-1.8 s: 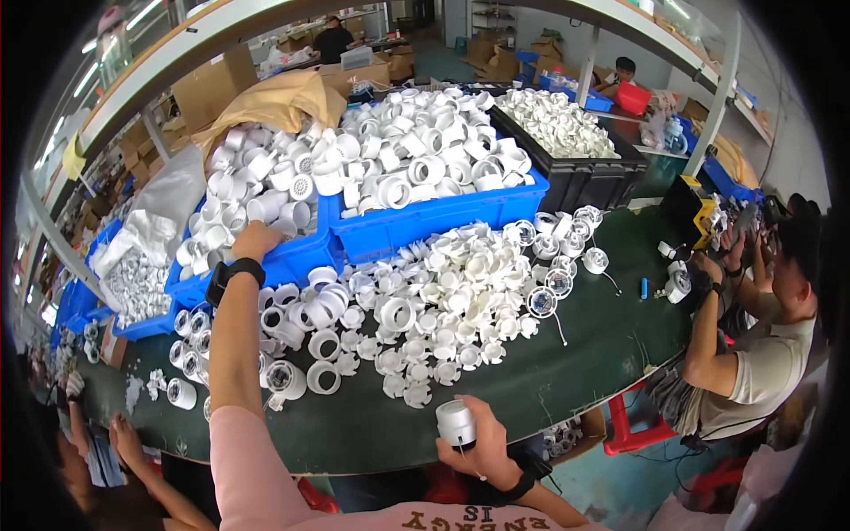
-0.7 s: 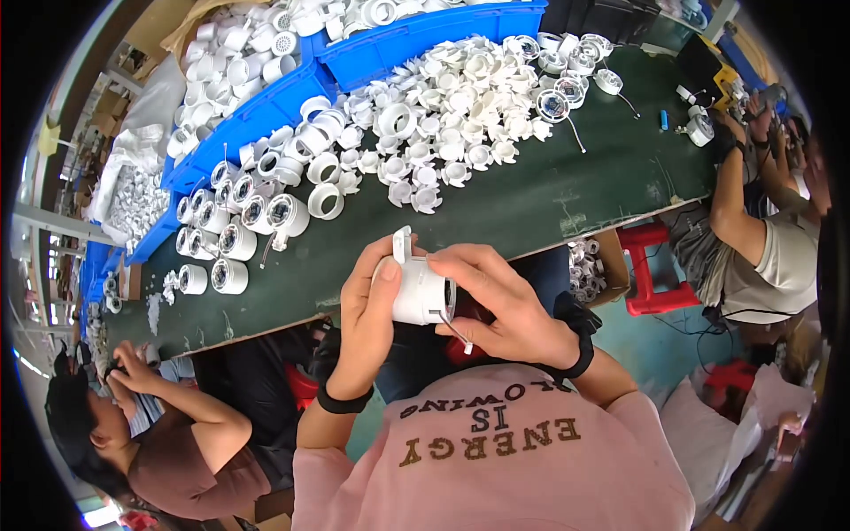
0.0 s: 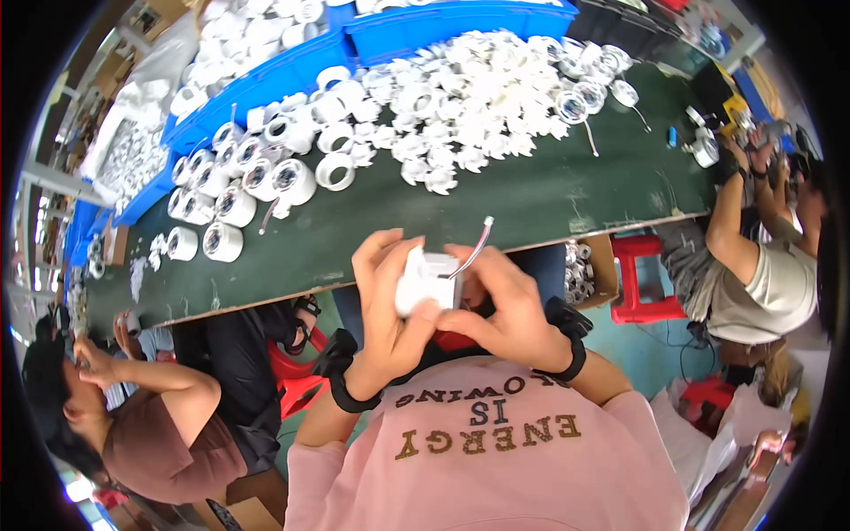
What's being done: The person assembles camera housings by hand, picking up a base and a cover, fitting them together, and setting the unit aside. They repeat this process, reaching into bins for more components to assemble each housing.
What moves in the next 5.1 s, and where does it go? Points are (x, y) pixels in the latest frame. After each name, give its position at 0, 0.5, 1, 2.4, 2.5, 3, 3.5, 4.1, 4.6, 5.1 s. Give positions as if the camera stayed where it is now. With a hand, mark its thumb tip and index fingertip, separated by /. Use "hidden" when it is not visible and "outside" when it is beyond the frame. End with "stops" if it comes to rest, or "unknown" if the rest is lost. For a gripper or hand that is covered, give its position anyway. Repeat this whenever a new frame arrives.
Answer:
white camera core with wire: (445, 281) (265, 246) (258, 245) stops
white vented camera housing: (422, 283) (263, 245) stops
left hand: (433, 299)/(410, 240) (261, 230)/(256, 232) (396, 276)/(400, 260) (545, 352)/(516, 383) (534, 258)/(517, 301) (552, 365)/(572, 337) (502, 301)/(510, 292) (518, 352)/(530, 342) (507, 379)/(497, 368) (500, 392)/(491, 378)
right hand: (439, 321)/(453, 252) (448, 252)/(448, 236) (421, 394)/(425, 382) (441, 327)/(443, 318) (439, 348)/(442, 342) (402, 434)/(425, 425) (447, 386)/(454, 381) (442, 382)/(447, 378) (429, 389)/(439, 386) (445, 379)/(449, 384)

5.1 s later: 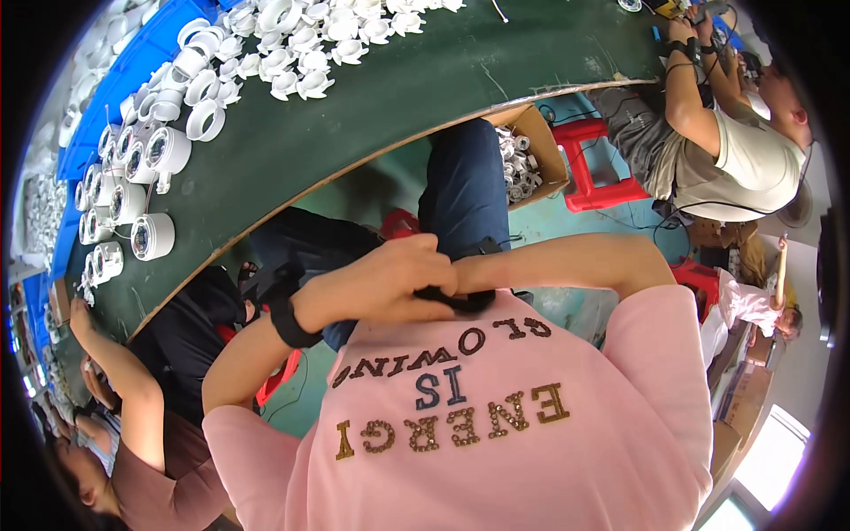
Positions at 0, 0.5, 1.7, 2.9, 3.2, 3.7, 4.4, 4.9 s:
left hand: (448, 311)/(431, 297) (411, 300)/(410, 287) (470, 245)/(465, 241) (435, 275)/(433, 266) (435, 264)/(435, 253) (386, 240)/(385, 228) (342, 172)/(341, 144) (378, 71)/(378, 100)
right hand: (388, 311)/(396, 314) (380, 283)/(379, 299) (498, 267)/(490, 258) (511, 283)/(505, 283) (499, 288)/(496, 290) (498, 183)/(486, 179) outside outside

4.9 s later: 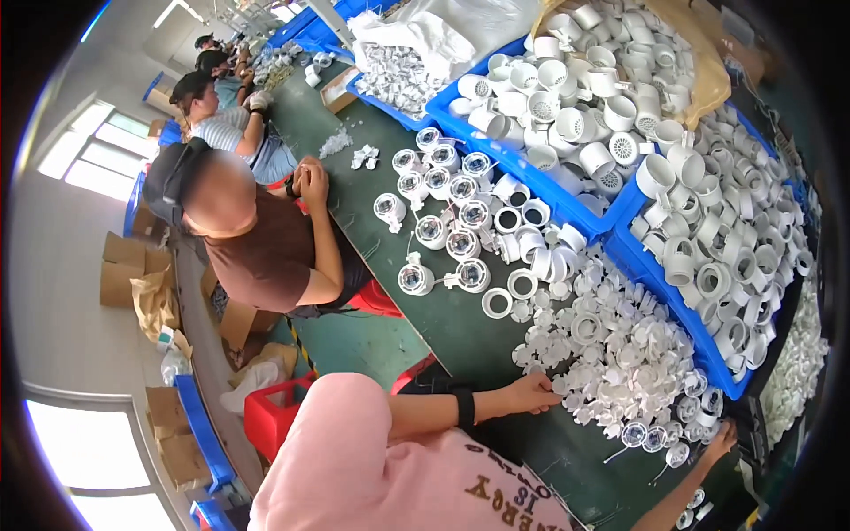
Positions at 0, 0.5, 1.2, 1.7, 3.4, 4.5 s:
left hand: (560, 398)/(550, 391) (541, 379)/(538, 373) (646, 372)/(671, 353) (740, 401)/(754, 395) (689, 463)/(711, 449) (799, 362)/(795, 311)
right hand: (727, 424)/(728, 420) (686, 451)/(691, 443) (694, 399)/(714, 400) (687, 404)/(703, 405) (756, 435)/(759, 430) (802, 361)/(795, 367)

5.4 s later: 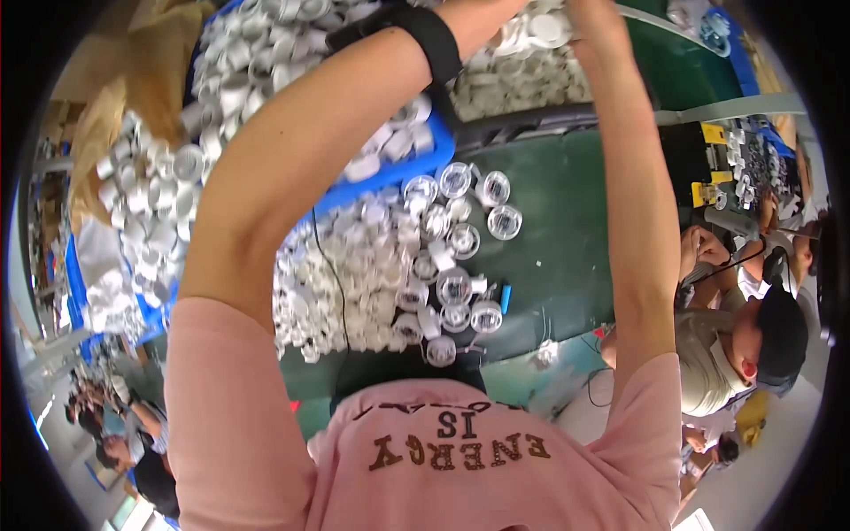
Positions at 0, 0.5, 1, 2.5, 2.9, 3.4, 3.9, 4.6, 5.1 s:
handful of small white plastic caps: (531, 29) (308, 262) (328, 283) hidden hidden hidden hidden hidden hidden
few white plastic rings: hidden hidden hidden (198, 154) (209, 159) (216, 221) (288, 272) hidden hidden
few white plastic rings: hidden hidden hidden (311, 53) (303, 93) (280, 142) (278, 231) hidden hidden
left hand: outside (315, 254)/(321, 236) (320, 253)/(311, 233) (216, 160)/(194, 167) (212, 171)/(209, 179) (212, 233)/(222, 238) (281, 275)/(283, 281) (248, 176)/(233, 160) (257, 182)/(237, 158)
right hand: outside (325, 233)/(343, 215) (325, 238)/(345, 205) (295, 73)/(327, 41) (274, 109)/(303, 74) (265, 152)/(281, 127) (278, 256)/(270, 234) (389, 98)/(411, 85) (423, 99)/(416, 102)

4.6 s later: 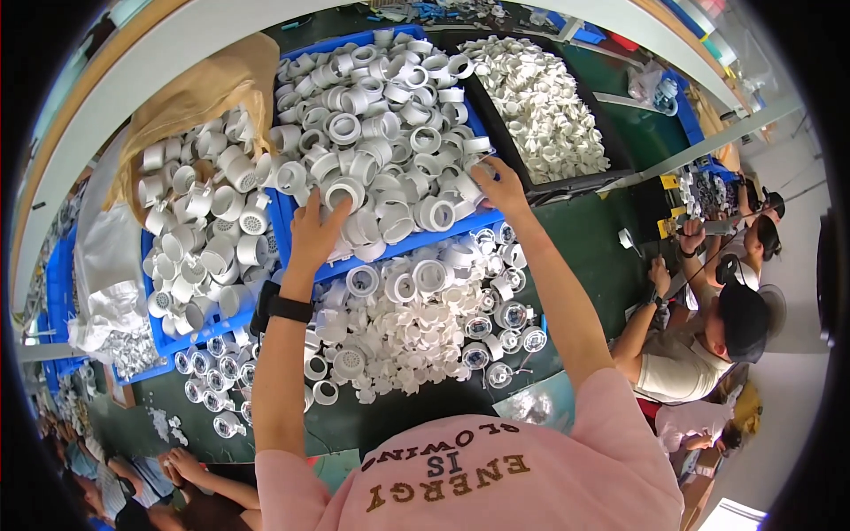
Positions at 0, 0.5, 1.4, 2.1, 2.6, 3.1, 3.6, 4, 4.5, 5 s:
large handful of white plastic rings: hidden hidden hidden (384, 190) (401, 256) (402, 294) (392, 300) hidden hidden hidden
bunch of white vented housings: hidden hidden hidden hidden hidden hidden hidden (217, 186) (217, 186) (241, 208)
left hand: (345, 205)/(314, 191) (340, 216)/(312, 193) (354, 206)/(333, 199) (378, 228)/(356, 199) (383, 280)/(386, 262) (382, 314)/(386, 289) (279, 267)/(272, 250) (183, 222)/(164, 207) (170, 171)/(167, 159) (210, 167)/(208, 152)
right hand: (471, 164)/(477, 157) (498, 168)/(488, 170) (477, 171)/(486, 157) (414, 195)/(419, 183) (425, 252)/(420, 245) (428, 293)/(424, 286) (391, 233)/(384, 227) (244, 111)/(248, 85) (273, 61)/(287, 46) (220, 147)/(232, 133)

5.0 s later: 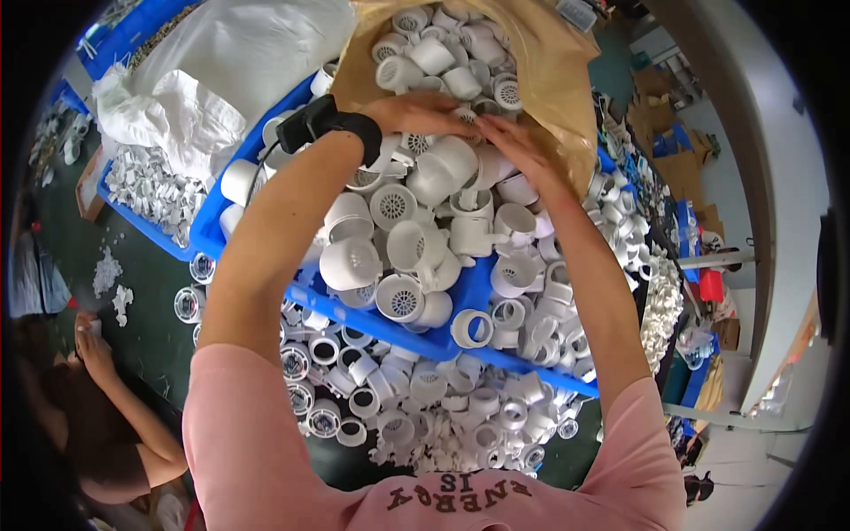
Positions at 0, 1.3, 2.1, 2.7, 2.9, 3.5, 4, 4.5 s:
bunch of white vented housings: (432, 192) (414, 402) stops
white plastic ring: (455, 492) (455, 492) (441, 469) stops
round white camera module with wire: hidden (488, 486) (488, 486) (488, 486) (488, 486) (518, 501) (480, 483) (480, 492)
left hand: (477, 140)/(458, 108) (337, 508)/(377, 479) (374, 453)/(358, 450) (366, 455)/(370, 441) (374, 458)/(375, 448) (372, 456)/(372, 447) (435, 504)/(448, 504) (466, 478)/(471, 474)
right hand: (481, 125)/(484, 119) (514, 488)/(512, 482) (437, 472)/(440, 470) (443, 478)/(445, 479) (485, 493)/(496, 491) (517, 499)/(526, 492) (485, 492)/(490, 484) (483, 501)/(500, 481)

